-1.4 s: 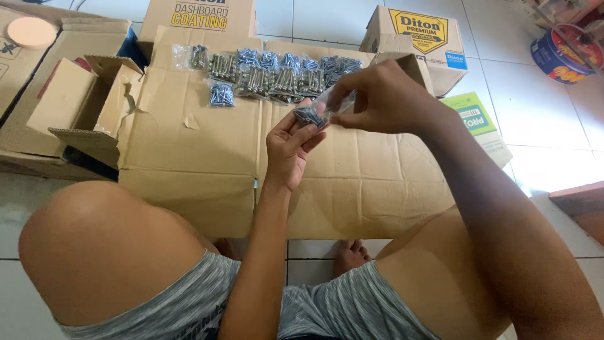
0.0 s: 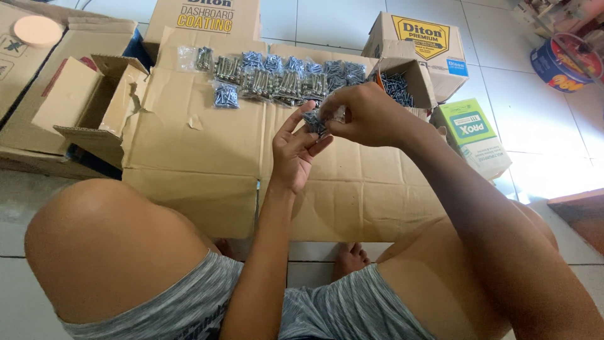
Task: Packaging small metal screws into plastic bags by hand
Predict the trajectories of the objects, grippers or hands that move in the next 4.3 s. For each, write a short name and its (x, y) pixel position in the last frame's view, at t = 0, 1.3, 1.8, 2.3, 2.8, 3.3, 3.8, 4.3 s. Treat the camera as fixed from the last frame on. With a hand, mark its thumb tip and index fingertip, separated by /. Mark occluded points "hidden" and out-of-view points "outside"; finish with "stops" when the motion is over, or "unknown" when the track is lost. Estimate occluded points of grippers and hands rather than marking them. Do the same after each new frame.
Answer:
small clear plastic bag of screws: (318, 119) (315, 116) (319, 116) (320, 120) (327, 117) (254, 87) (268, 89) (287, 91)
left hand: (314, 135)/(308, 104) (311, 130)/(305, 101) (313, 129)/(312, 104) (313, 130)/(313, 105) (320, 131)/(317, 106) (258, 109)/(242, 91) (267, 109)/(252, 90) (282, 113)/(267, 91)
right hand: (326, 124)/(320, 118) (322, 116)/(316, 113) (323, 101)/(327, 103) (332, 117)/(321, 117) (333, 106)/(328, 100) (396, 98)/(402, 85) (400, 103)/(409, 96) (410, 97)/(412, 95)

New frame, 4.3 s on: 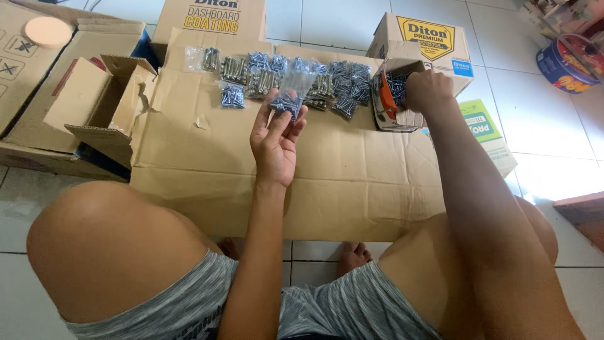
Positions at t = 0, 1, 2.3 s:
small clear plastic bag of screws: (293, 93) (316, 98) (347, 122)
left hand: (287, 115)/(273, 92) (309, 121)/(295, 94) (335, 135)/(332, 109)
right hand: (414, 99)/(417, 97) (410, 91)/(414, 88) (364, 108)/(353, 99)

